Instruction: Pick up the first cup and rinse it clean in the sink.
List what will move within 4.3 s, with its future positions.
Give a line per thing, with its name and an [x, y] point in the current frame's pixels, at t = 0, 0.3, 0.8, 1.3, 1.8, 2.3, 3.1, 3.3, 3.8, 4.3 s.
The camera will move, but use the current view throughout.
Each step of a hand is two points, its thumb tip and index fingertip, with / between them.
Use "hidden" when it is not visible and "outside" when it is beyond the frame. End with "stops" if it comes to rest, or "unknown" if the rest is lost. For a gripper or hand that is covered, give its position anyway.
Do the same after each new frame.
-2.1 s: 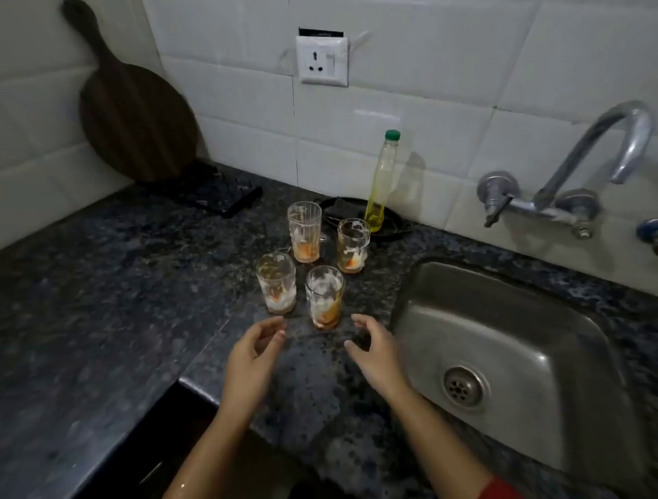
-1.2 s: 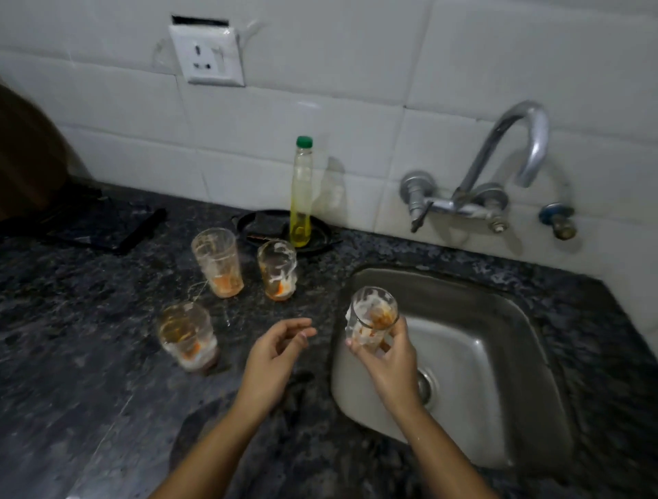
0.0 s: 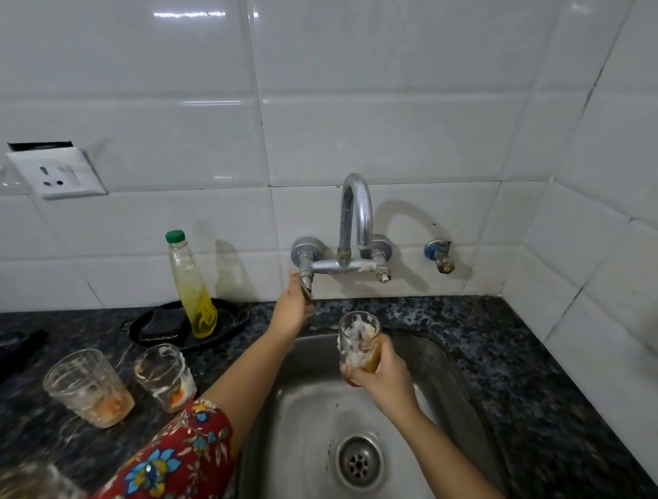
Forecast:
clear drinking glass: [359, 345] [356, 343] [341, 341] [352, 344] [360, 343] [356, 339] [357, 352] [352, 351] [323, 394] [342, 368]
left hand: [295, 272]/[315, 292] [352, 394]/[359, 335] [339, 372]/[345, 341] [362, 360]/[361, 337] [375, 346]/[371, 333] [370, 361]/[367, 331] [367, 373]/[367, 346] [363, 370]/[364, 359] [299, 383]/[314, 358] [336, 398]/[348, 364]
right hand: [341, 369]/[361, 341] [337, 370]/[353, 336] [374, 363]/[350, 347] [367, 346]/[353, 343] [366, 359]/[362, 355] [376, 341]/[367, 342] [370, 370]/[364, 368] [373, 359]/[359, 354] [335, 403]/[328, 398] [370, 386]/[348, 382]

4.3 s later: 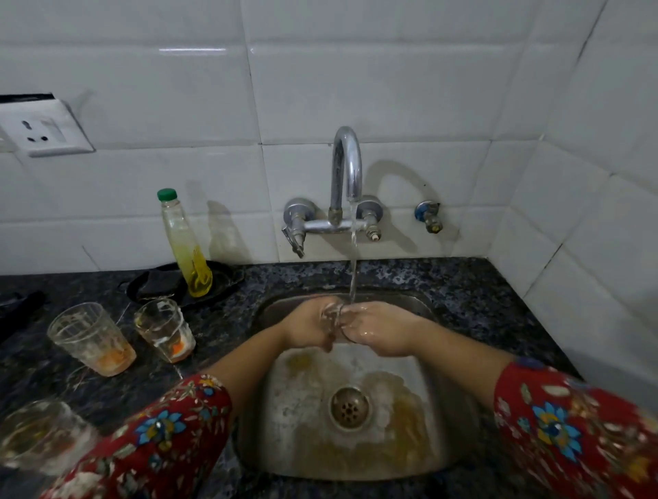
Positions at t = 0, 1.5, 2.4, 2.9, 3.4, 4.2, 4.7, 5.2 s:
clear drinking glass: [333, 320] [343, 303] [339, 308] [337, 306] [324, 340] [331, 313] [335, 316] [340, 308]
left hand: [327, 346]/[339, 316] [352, 317]/[353, 298] [343, 329]/[345, 304] [348, 335]/[342, 303] [309, 358]/[308, 327] [346, 324]/[351, 314] [351, 325]/[351, 312] [356, 319]/[357, 304]
right hand: [358, 335]/[338, 332] [361, 308]/[354, 307] [356, 308]/[353, 316] [350, 320]/[328, 324] [345, 337]/[329, 345] [341, 270]/[342, 294] [340, 266]/[344, 295] [346, 254]/[346, 283]

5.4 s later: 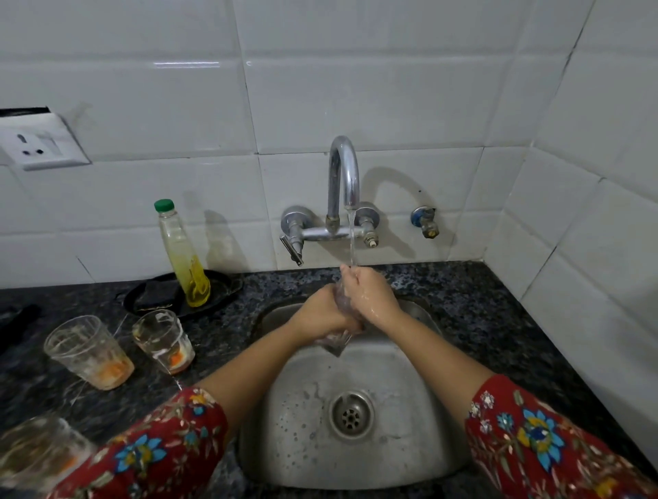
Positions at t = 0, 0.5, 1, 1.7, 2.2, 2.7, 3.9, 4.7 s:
clear drinking glass: [339, 318] [339, 309] [342, 303] [344, 287] [353, 303] [359, 309] [354, 323] [370, 297]
left hand: [356, 327]/[355, 311] [344, 282]/[364, 291] [332, 277]/[360, 290] [365, 285]/[363, 287] [374, 286]/[368, 287] [356, 269]/[357, 282] [373, 293]/[368, 283] [310, 260]/[291, 254]
right hand: [341, 263]/[345, 293] [339, 293]/[335, 280] [367, 325]/[331, 294] [339, 326]/[341, 314] [335, 336]/[333, 325] [348, 323]/[350, 310] [337, 346]/[339, 331] [387, 290]/[371, 299]

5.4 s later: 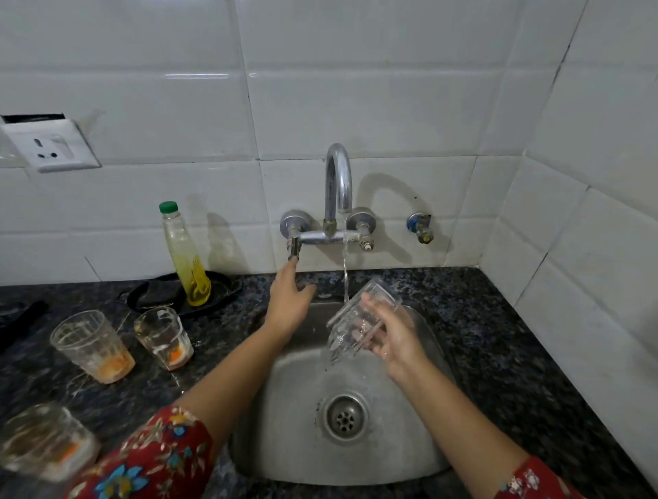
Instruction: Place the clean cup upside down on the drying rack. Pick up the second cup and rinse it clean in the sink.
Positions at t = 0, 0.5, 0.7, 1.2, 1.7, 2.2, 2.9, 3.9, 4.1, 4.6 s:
clear drinking glass: [362, 315] [345, 335] [339, 336] [146, 277] outside outside outside stops
clear drinking glass: [49, 442] [49, 442] [49, 442] [49, 442] hidden hidden hidden [49, 443] [42, 446] [243, 378]
left hand: [313, 284]/[298, 252] [309, 357]/[317, 345] [294, 358]/[303, 347] [40, 277]/[48, 262] outside outside outside outside outside [166, 357]/[172, 346]
right hand: [358, 299]/[365, 298] [322, 349]/[344, 305] [315, 351]/[339, 311] [156, 254]/[143, 278] outside outside outside [14, 482]/[70, 402] [11, 471]/[45, 421] [225, 387]/[248, 362]

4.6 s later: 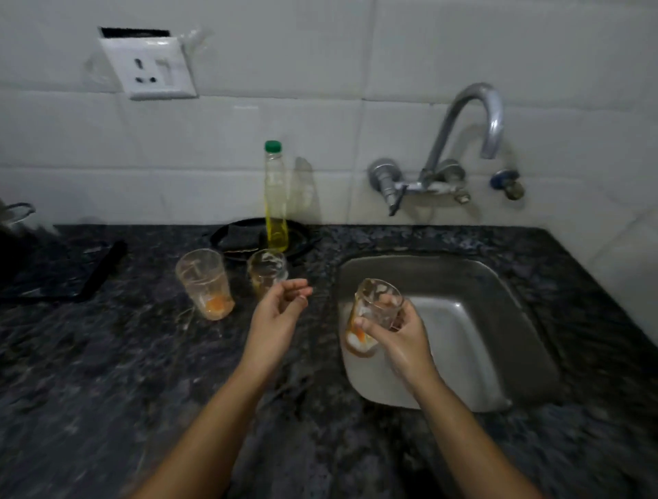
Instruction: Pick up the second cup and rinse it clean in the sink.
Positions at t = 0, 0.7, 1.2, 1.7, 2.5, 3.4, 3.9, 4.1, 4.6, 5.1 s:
clear drinking glass: [371, 317] [467, 278] [453, 272] [438, 271] [439, 264] [445, 259] [431, 273] [417, 290] [413, 285] [438, 267]
left hand: [301, 295]/[308, 284] [405, 179]/[397, 213] [427, 277]/[415, 252] [437, 300]/[438, 270] [449, 280]/[452, 264] [458, 269]/[461, 259] [438, 284]/[431, 267] [401, 293]/[408, 270] [410, 303]/[412, 276] [445, 279]/[447, 263]
right hand: [357, 324]/[373, 302] [453, 283]/[461, 267] [443, 280]/[452, 258] [468, 282]/[444, 278] [459, 273]/[449, 275] [447, 285]/[434, 285] [442, 288]/[428, 280] [453, 292]/[438, 285] [449, 305]/[420, 286] [447, 286]/[436, 291]

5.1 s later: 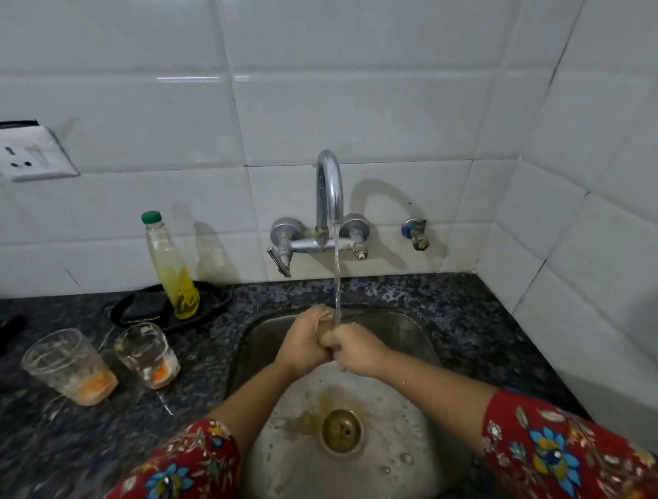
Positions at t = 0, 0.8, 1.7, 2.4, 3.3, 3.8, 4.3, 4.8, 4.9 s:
clear drinking glass: [328, 331] [332, 325] [317, 348] [327, 347] [326, 337] [330, 325] [327, 331] [326, 314] [323, 316]
left hand: [337, 343]/[338, 326] [344, 340]/[344, 324] [306, 354]/[315, 319] [347, 354]/[347, 345] [346, 343]/[342, 328] [346, 337]/[339, 309] [350, 319]/[339, 297] [319, 290]/[351, 292] [314, 288]/[341, 291]
right hand: [336, 353]/[326, 359] [348, 339]/[339, 337] [334, 355]/[325, 347] [334, 308]/[341, 323] [327, 283]/[330, 318] [328, 276]/[329, 308] [342, 268]/[328, 291] [326, 299]/[320, 268] [335, 325]/[318, 293]

